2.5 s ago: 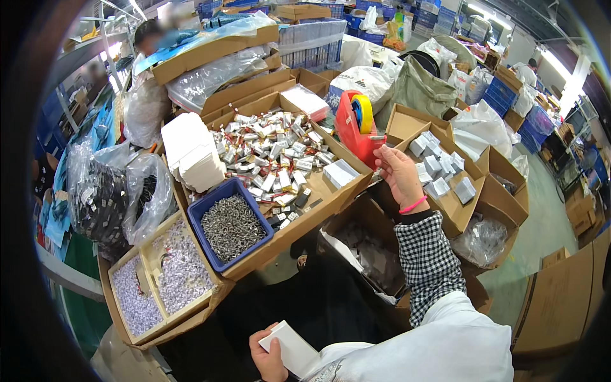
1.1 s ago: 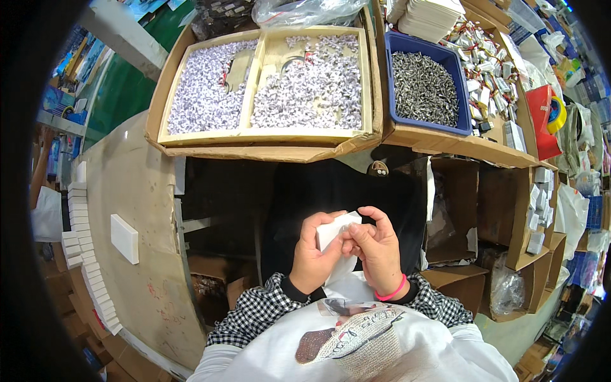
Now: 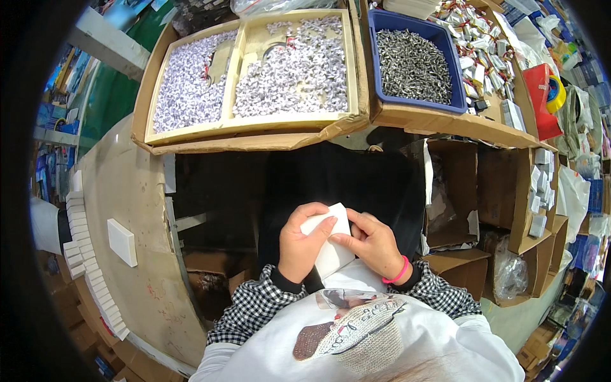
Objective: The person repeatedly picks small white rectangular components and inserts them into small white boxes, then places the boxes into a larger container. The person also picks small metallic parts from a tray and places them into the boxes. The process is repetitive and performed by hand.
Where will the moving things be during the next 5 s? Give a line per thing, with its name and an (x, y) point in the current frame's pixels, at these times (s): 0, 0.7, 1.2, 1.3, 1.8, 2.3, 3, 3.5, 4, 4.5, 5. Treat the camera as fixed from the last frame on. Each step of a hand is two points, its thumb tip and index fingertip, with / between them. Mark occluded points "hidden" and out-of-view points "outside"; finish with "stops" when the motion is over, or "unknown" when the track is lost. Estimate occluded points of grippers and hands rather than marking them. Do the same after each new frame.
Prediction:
small white cardboard box: (329, 239) (371, 249) (361, 224) (364, 223) (366, 218) (358, 217) (350, 216) (344, 215) (337, 216) (331, 218) (365, 223)
folded paper leaflet: (513, 118) (513, 118) (513, 118) (511, 120) (528, 117) hidden hidden hidden hidden hidden (446, 181)
small black USB adapter: hidden hidden hidden hidden hidden hidden hidden hidden hidden (483, 98) (425, 177)
left hand: (331, 222)/(327, 211) (358, 268)/(363, 212) (360, 256)/(360, 204) (363, 252)/(361, 205) (365, 246)/(364, 204) (359, 245)/(357, 202) unknown
right hand: (335, 239)/(342, 212) (363, 227)/(359, 228) (510, 110)/(504, 102) (511, 112)/(503, 102) (534, 116)/(536, 106) (499, 77)/(499, 77) (478, 75)/(481, 69) (488, 104)/(486, 105) (479, 122)/(478, 112) (486, 108)/(482, 97) (451, 190)/(437, 165)

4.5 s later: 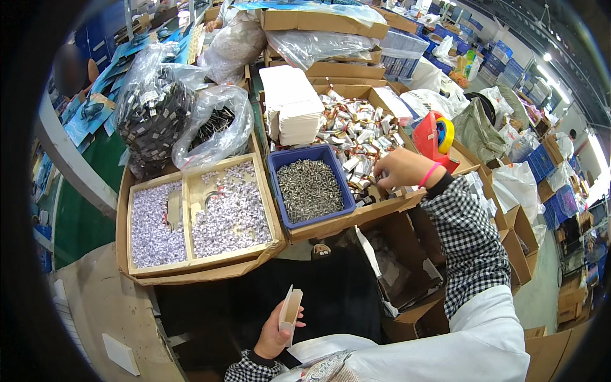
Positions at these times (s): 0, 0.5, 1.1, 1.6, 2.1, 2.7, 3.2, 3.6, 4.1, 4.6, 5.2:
small white cardboard box: (289, 314) (313, 310) (312, 325) (287, 316) (288, 311) (283, 315) (264, 311) (272, 314) (251, 306) (256, 311) (257, 310)
folded paper leaflet: hidden (338, 267) (298, 303) (255, 301) hidden hidden hidden hidden hidden hidden hidden
small black USB adapter: (380, 178) (334, 268) hidden hidden hidden hidden hidden hidden hidden hidden hidden
small black screwdriver: hidden hidden hidden hidden hidden hidden (209, 132) (239, 300) hidden hidden hidden
left hand: (285, 330)/(293, 299) (277, 308)/(333, 302) (287, 312)/(331, 315) (259, 312)/(308, 302) (261, 315)/(308, 305) (253, 317)/(299, 303) (235, 323)/(277, 292) (248, 332)/(283, 293) (241, 322)/(264, 292) (235, 327)/(266, 291) (236, 326)/(267, 293)
right hand: (384, 185)/(380, 177) (356, 268)/(338, 257) (319, 304)/(304, 291) (289, 290)/(274, 285) (269, 277)/(254, 272) (234, 118)/(234, 121) (204, 116)/(202, 111) (245, 285)/(236, 274) (241, 303)/(236, 300) (173, 212)/(171, 208) (171, 197)/(166, 191)

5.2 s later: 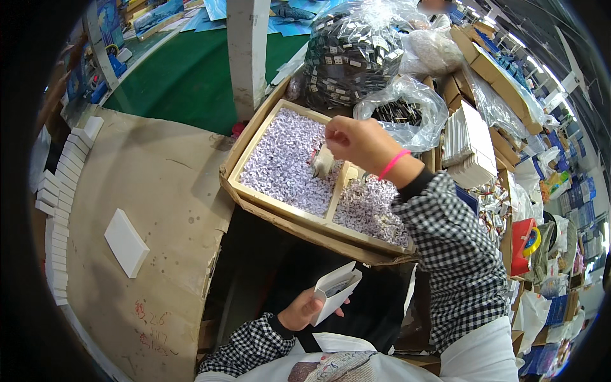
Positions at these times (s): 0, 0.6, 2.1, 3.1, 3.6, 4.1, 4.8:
small white cardboard box: (335, 294) (334, 295) (369, 331) (331, 327) (333, 329) (338, 333) (360, 330)
left hand: (314, 301)/(345, 281) (312, 303)/(346, 283) (339, 338)/(377, 313) (321, 316)/(326, 310) (321, 317)/(328, 306) (331, 326)/(334, 315) (364, 343)/(357, 304)
right hand: (331, 144)/(327, 133) (354, 179)/(352, 175) (394, 328)/(395, 320) (349, 315)/(344, 310) (352, 318)/(346, 308) (351, 331)/(350, 321) (372, 324)/(365, 309)

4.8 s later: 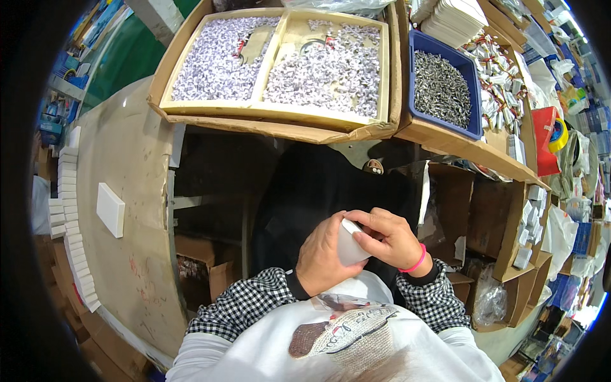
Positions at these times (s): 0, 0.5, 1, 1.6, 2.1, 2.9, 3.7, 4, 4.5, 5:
small white cardboard box: (350, 244) (349, 245) (333, 237) (318, 251) (317, 251) (310, 243) (310, 239) (309, 239) (321, 244) (313, 237)
left hand: (361, 262)/(343, 212) (359, 262)/(340, 212) (348, 251)/(323, 205) (308, 246)/(304, 224) (307, 247)/(307, 230) (306, 225)/(308, 216) (307, 222)/(308, 212) (307, 222)/(307, 212) (323, 238)/(322, 221) (312, 230)/(308, 216)
right hand: (362, 236)/(349, 215) (360, 235)/(347, 216) (336, 240)/(335, 216) (328, 243)/(325, 224) (328, 242)/(324, 228) (534, 181)/(530, 174) (562, 159)/(555, 158) (550, 173)/(544, 171) (541, 174)/(537, 166) (416, 203)/(410, 198)

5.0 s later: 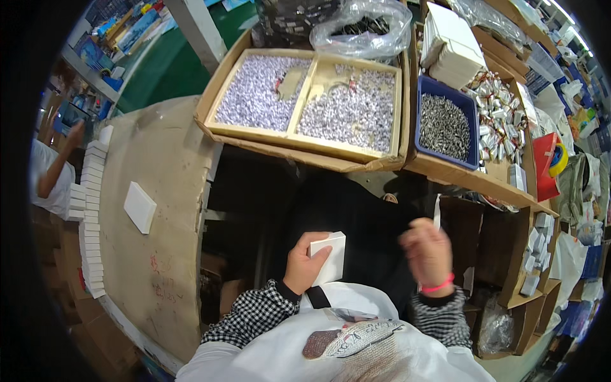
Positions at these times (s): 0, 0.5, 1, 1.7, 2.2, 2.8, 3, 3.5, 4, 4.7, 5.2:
small white cardboard box: (328, 258) (330, 252) (332, 255) (321, 258) (318, 251) (303, 232) (192, 195) (124, 197) stops
small white cardboard box: hidden hidden hidden hidden (451, 33) (451, 33) (451, 33) (451, 33) (450, 33) (418, 65) (358, 221)
left hand: (329, 250)/(326, 237) (328, 259)/(326, 238) (329, 261)/(335, 239) (327, 254)/(323, 243) (317, 224)/(316, 218) (289, 212)/(287, 199) (164, 190)/(155, 176) (114, 180)/(114, 171) (294, 163)/(301, 158) (316, 183)/(331, 146) (358, 260)/(353, 178)
right hand: (423, 228)/(417, 223) (343, 249)/(346, 235) (340, 248)/(344, 238) (325, 265)/(333, 238) (355, 242)/(354, 231) (357, 249)/(353, 240) (353, 250)/(347, 242) (362, 245)/(354, 236) (465, 46)/(478, 60) (469, 87)/(459, 95) (398, 204)/(387, 187)

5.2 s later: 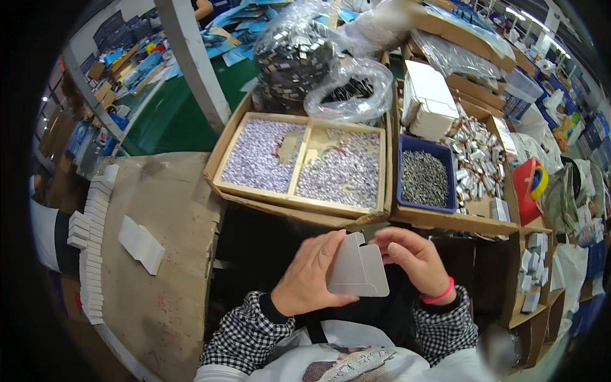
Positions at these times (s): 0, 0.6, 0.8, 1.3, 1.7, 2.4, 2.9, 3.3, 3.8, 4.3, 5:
small white cardboard box: (351, 267) (347, 270) (350, 258) (367, 270) (360, 256) (361, 269) (349, 281) (355, 282) (362, 281) (363, 285) (348, 298)
left hand: (353, 300)/(346, 232) (348, 293)/(344, 247) (351, 281)/(334, 235) (367, 301)/(358, 249) (364, 279)/(341, 234) (342, 271)/(347, 256) (334, 271)/(337, 253) (333, 273)/(353, 260) (351, 283)/(354, 264) (347, 295)/(350, 274) (340, 294)/(340, 265)
right hand: (384, 251)/(375, 237) (369, 263)/(360, 247) (374, 263)/(367, 233) (363, 303)/(367, 245) (353, 287)/(358, 252) (382, 268)/(392, 250) (361, 288)/(370, 268) (369, 285)/(374, 265) (373, 281)/(377, 262) (369, 291)/(374, 268) (365, 296)/(372, 269)

